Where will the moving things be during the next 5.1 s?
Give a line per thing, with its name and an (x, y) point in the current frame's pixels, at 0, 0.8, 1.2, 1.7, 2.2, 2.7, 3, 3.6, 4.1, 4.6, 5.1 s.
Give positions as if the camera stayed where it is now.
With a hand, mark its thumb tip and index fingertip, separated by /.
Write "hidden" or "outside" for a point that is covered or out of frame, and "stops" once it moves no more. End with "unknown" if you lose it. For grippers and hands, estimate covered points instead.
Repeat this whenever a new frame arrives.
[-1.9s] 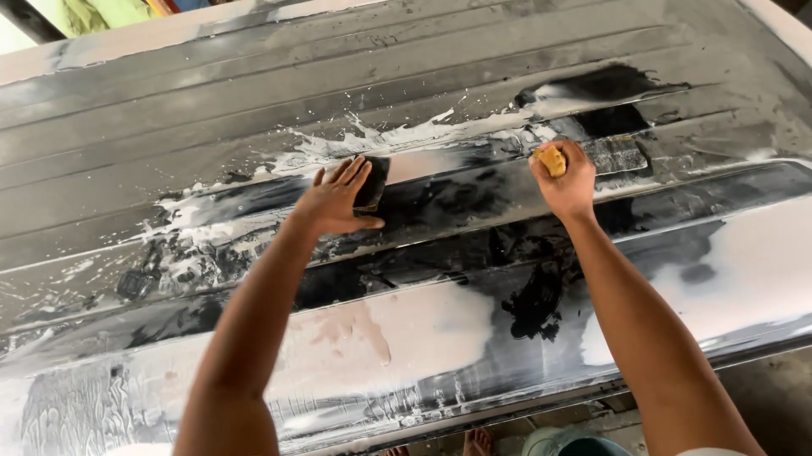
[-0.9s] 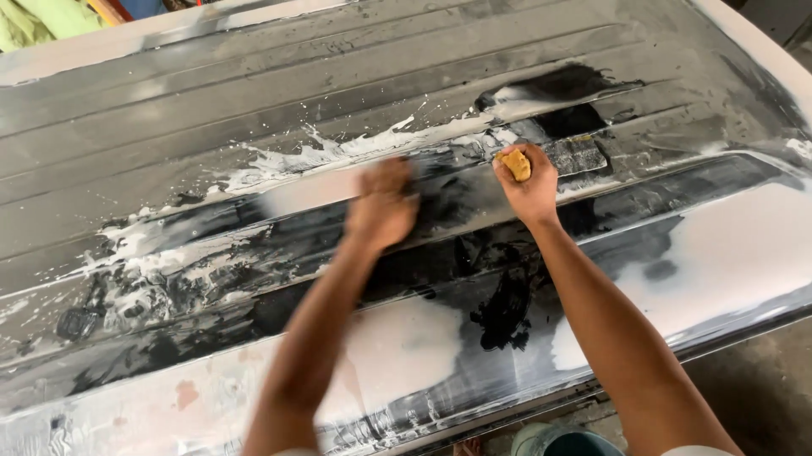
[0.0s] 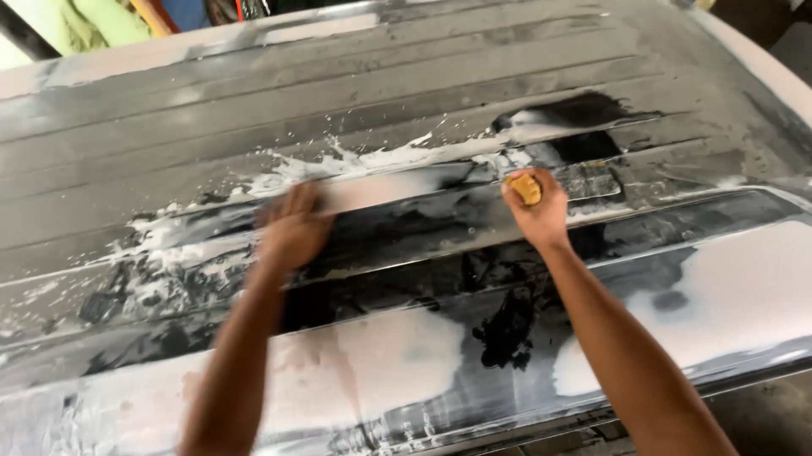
yellow sponge: (525, 189) (512, 175) (354, 157) (354, 149) (498, 199) (535, 210) stops
black sandpaper pad: (312, 205) (321, 199) (269, 207) (224, 226) (269, 210) (286, 202) (419, 176) (403, 180) (410, 171) (410, 172) (435, 165)
left hand: (334, 210)/(323, 187) (337, 214)/(314, 187) (298, 211)/(279, 187) (264, 227)/(251, 199) (285, 216)/(288, 192) (302, 216)/(306, 186) (419, 194)/(420, 167) (412, 191)/(406, 173) (415, 184)/(411, 168) (413, 184)/(409, 172) (433, 182)/(430, 163)
right hand: (508, 185)/(514, 173) (482, 181)/(496, 169) (341, 180)/(339, 168) (342, 172)/(341, 155) (476, 205)/(478, 189) (528, 213)/(526, 199) stops

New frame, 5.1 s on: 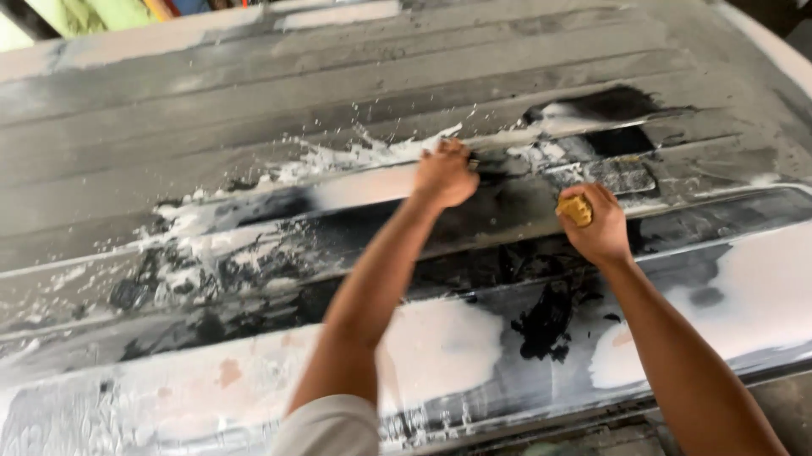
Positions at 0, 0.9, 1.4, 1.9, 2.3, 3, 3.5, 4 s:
black sandpaper pad: (464, 161) (324, 175) (269, 199) (280, 199) (359, 183) (303, 198) (377, 185) (474, 162)
left hand: (463, 178)/(459, 159) (341, 194)/(332, 172) (286, 205)/(283, 181) (299, 202)/(293, 179) (368, 188)/(366, 174) (328, 201)/(319, 181) (390, 194)/(382, 168) (480, 170)/(465, 151)

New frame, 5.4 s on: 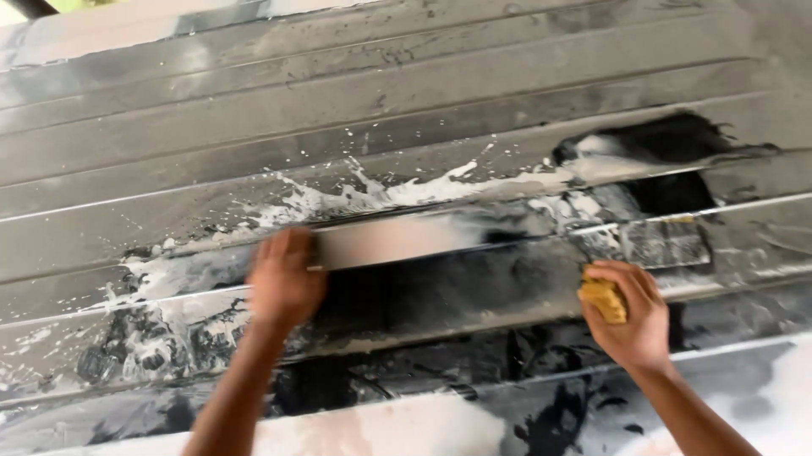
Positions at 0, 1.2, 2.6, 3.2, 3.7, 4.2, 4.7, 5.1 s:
yellow sponge: (604, 299) (609, 294) (615, 294) (615, 293) (618, 305) (628, 299) stops
black sandpaper pad: (306, 252) (339, 254) (455, 223) (444, 232) (550, 239) (488, 232) (371, 259) (437, 265)
left hand: (329, 268)/(324, 231) (375, 262)/(350, 221) (447, 247)/(438, 213) (446, 254)/(446, 226) (554, 262)/(553, 229) (500, 257)/(495, 229) (398, 278)/(392, 246) (448, 285)/(451, 251)
right hand: (587, 293)/(589, 273) (595, 294)/(603, 279) (596, 289)/(603, 277) (595, 291)/(603, 277) (603, 297)/(609, 283) (606, 293)/(614, 278) stops

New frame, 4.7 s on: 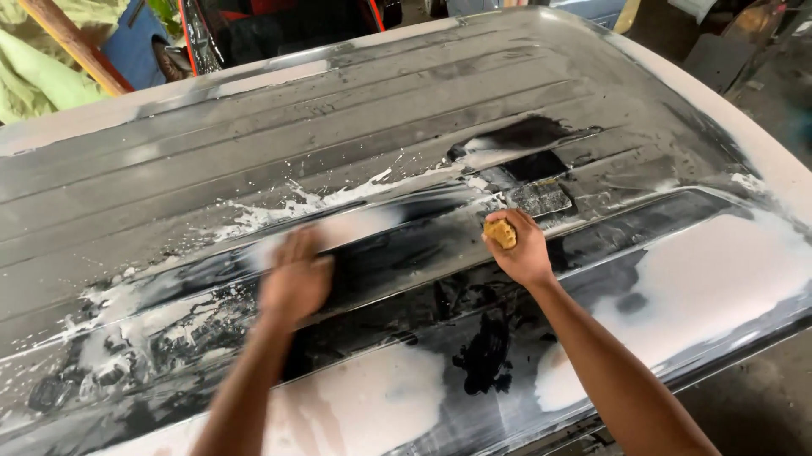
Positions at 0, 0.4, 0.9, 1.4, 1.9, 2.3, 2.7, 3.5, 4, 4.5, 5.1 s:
yellow sponge: (501, 233) (505, 233) (508, 228) (510, 230) (509, 229) (508, 231) (510, 234) (506, 228) (506, 228) (525, 213) (272, 195)
black sandpaper pad: (308, 247) (364, 242) (456, 216) (449, 224) (375, 240) (229, 303) (365, 244) (132, 328) (196, 284) (342, 236) (219, 275)
left hand: (333, 258)/(326, 236) (374, 256)/(374, 230) (453, 244)/(459, 216) (449, 249)/(453, 232) (387, 259)/(390, 234) (236, 316)/(250, 294) (366, 268)/(364, 234) (160, 340)/(162, 299) (222, 297)/(219, 263) (350, 250)/(352, 227) (230, 274)/(225, 251)
right hand: (491, 234)/(489, 219) (494, 233)/(493, 218) (497, 232)/(498, 217) (497, 231)/(498, 217) (496, 232)/(497, 217) (494, 229)/(494, 217) (494, 234)/(496, 220) (492, 231)/(497, 220) (490, 232)/(494, 221) (495, 225)/(506, 213) (260, 225)/(271, 206)

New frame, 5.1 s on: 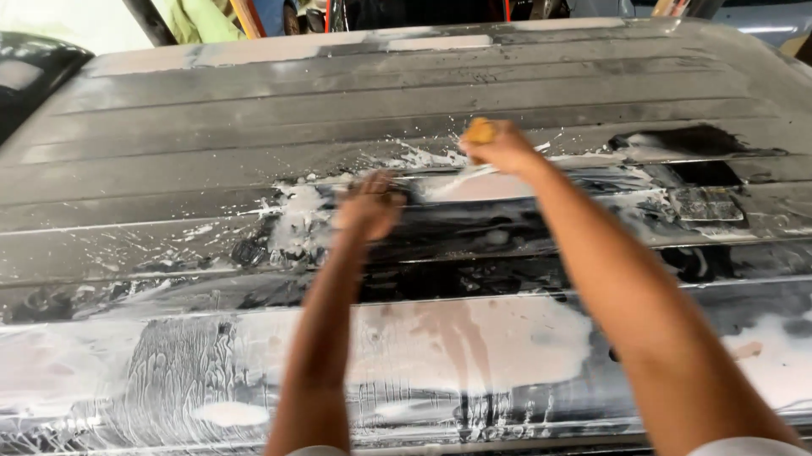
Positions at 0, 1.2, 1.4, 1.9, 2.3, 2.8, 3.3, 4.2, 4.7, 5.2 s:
yellow sponge: (478, 132) (701, 231) (707, 231) (702, 232) (704, 235) (707, 234) (695, 232) (694, 229) (697, 227) (690, 231)
black sandpaper pad: (390, 196) (412, 189) (501, 183) (449, 190) (461, 192) (564, 195) (477, 231) (331, 283) (548, 331) (519, 332)
left hand: (403, 198)/(396, 178) (425, 199)/(425, 184) (506, 188)/(507, 181) (465, 198)/(463, 188) (480, 204)/(468, 179) (569, 212)/(561, 184) (479, 242)/(474, 210) (357, 283)/(338, 251) (553, 358)/(554, 313) (517, 356)/(507, 303)
right hand: (462, 155)/(469, 143) (689, 233)/(702, 219) (694, 235)/(706, 219) (693, 234)/(703, 219) (692, 234)/(702, 219) (692, 236)/(706, 217) (684, 232)/(693, 217) (677, 226)/(689, 212) (680, 225)/(692, 210) (678, 231)/(685, 215)

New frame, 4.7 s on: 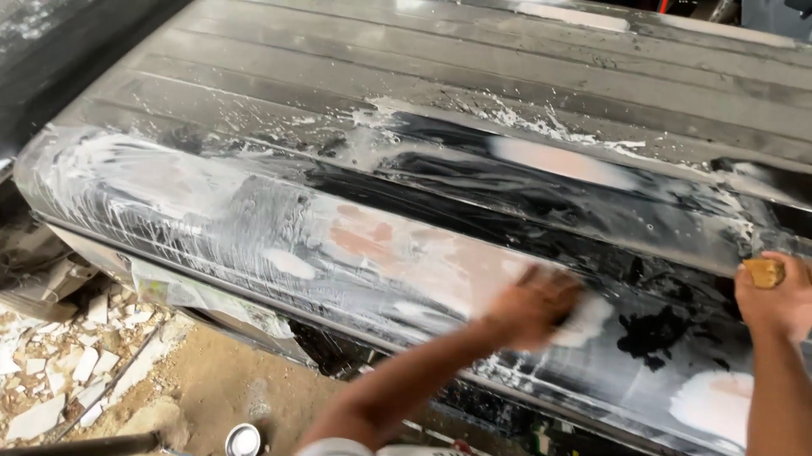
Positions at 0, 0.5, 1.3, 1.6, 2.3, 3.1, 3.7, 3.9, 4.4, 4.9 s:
yellow sponge: (764, 272) (754, 272) (559, 252) (478, 220) (668, 249) (662, 257) (661, 257) (662, 255) (666, 255) (670, 252)
black sandpaper pad: (563, 298) (536, 290) (364, 236) (517, 287) (437, 240) (515, 272) (508, 266) (507, 267) (463, 245) (442, 241)
left hand: (558, 320)/(576, 286) (527, 309)/(536, 263) (380, 255)/(390, 223) (512, 304)/(522, 268) (442, 269)/(460, 226) (516, 294)/(523, 251) (512, 289)/(518, 249) (507, 288)/(514, 248) (483, 269)/(485, 230) (465, 261)/(465, 223)
right hand: (747, 265)/(766, 254) (740, 269)/(755, 255) (532, 263)/(533, 254) (465, 232)/(471, 224) (660, 246)/(674, 239) (654, 254)/(671, 241) (653, 254)/(671, 246) (657, 255)/(673, 247) (660, 256)/(676, 247) (662, 254)/(680, 246)

